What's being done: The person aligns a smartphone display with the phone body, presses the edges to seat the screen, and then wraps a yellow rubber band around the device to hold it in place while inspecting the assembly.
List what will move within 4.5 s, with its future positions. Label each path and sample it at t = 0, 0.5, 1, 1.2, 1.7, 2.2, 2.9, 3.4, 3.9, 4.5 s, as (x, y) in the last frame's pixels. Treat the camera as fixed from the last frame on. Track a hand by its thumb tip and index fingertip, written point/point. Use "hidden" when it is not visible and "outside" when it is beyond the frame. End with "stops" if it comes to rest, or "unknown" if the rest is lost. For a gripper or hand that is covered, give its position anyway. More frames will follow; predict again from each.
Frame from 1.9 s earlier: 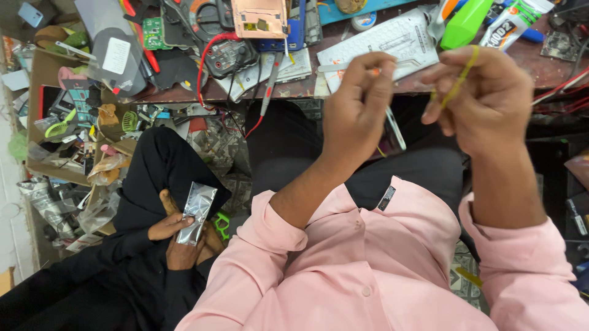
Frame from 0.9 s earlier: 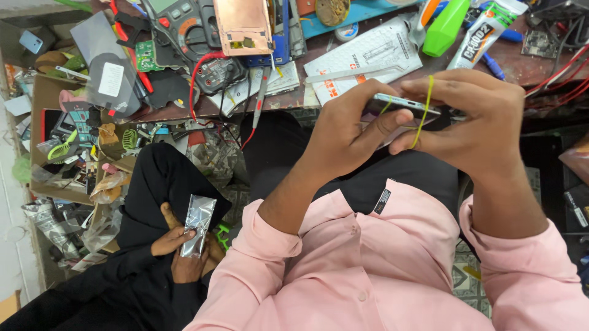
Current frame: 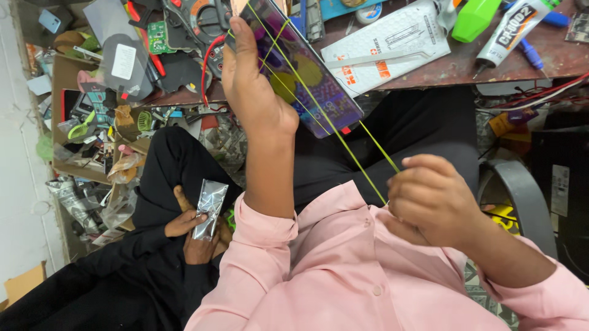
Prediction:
smartphone with open back: (299, 66) (290, 65) (319, 105) (358, 188) (475, 173) (438, 151) (420, 171) (439, 166) (447, 150) (425, 109)
yellow rubber band: (357, 152) (370, 137) (401, 162) (409, 122) (533, 102) (507, 109) (474, 138) (504, 115) (455, 166) (426, 107)
left hand: (234, 31)/(249, 17) (215, 34)/(244, 25) (239, 89)/(268, 74) (321, 242)/(335, 189) (384, 118)/(395, 78) (425, 137)/(468, 102) (414, 200)/(453, 147) (448, 199)/(441, 154) (464, 179)/(437, 125) (465, 147)/(407, 63)
right hand: (379, 212)/(400, 208) (473, 178)/(460, 204) (473, 128)/(408, 131) (432, 129)/(415, 115) (543, 122)/(576, 96) (508, 141)/(532, 107) (560, 163)/(477, 131) outside/(525, 133) (458, 251)/(468, 187) (471, 147)/(473, 118)

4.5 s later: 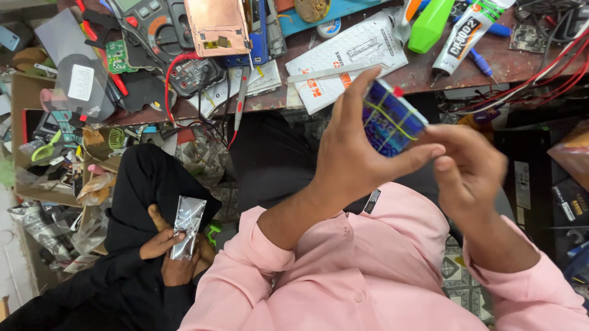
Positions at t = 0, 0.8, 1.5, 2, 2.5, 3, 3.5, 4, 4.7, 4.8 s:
smartphone with open back: (390, 121) (377, 141) (366, 130) (368, 130) (378, 121) (363, 119) (389, 137) (403, 149) (392, 232) (391, 236)
yellow rubber band: (391, 120) (373, 126) (355, 124) (360, 128) (367, 109) (367, 100) (403, 123) (417, 131) (405, 222) (403, 226)
left hand: (431, 156)/(370, 78) (348, 89)/(370, 87) (312, 90)/(341, 92) (306, 102)/(337, 97) (298, 118)/(320, 102) (307, 100)/(328, 100) (352, 94)/(387, 89) (365, 133)/(372, 96) (373, 257)/(363, 210) (372, 262)/(362, 219)
right hand: (437, 155)/(437, 126) (397, 212)/(383, 151) (410, 190)/(409, 169) (412, 182)/(417, 164) (426, 150)/(415, 134) (430, 169)/(417, 132) (386, 181)/(380, 141) (406, 178)/(388, 151) (405, 252)/(390, 222) (406, 247)/(387, 221)

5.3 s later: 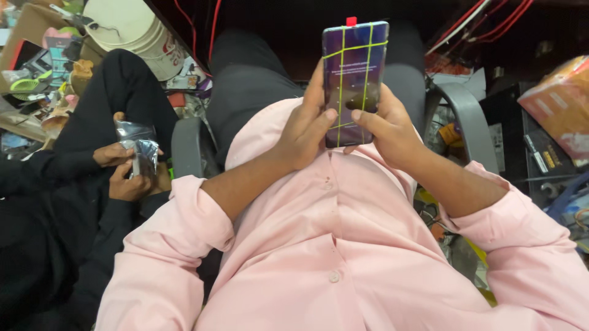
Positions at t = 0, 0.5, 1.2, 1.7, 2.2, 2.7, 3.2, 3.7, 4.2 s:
smartphone with open back: (353, 85) (353, 85) (354, 82) (355, 81) (354, 77) (354, 74) (363, 77) (347, 82) (354, 84)
left hand: (331, 113)/(325, 56) (329, 109)/(323, 55) (329, 101)/(323, 52) (327, 100)/(324, 51) (326, 98)/(325, 48) (325, 97)/(325, 49) (339, 111)/(338, 61) (318, 82)/(329, 53) (335, 108)/(327, 60)
right hand: (357, 115)/(351, 86) (353, 121)/(346, 84) (349, 117)/(345, 81) (350, 119)/(347, 82) (350, 117)/(348, 81) (359, 104)/(347, 82) (379, 75)/(355, 82) (359, 111)/(345, 84) (350, 114)/(345, 85)

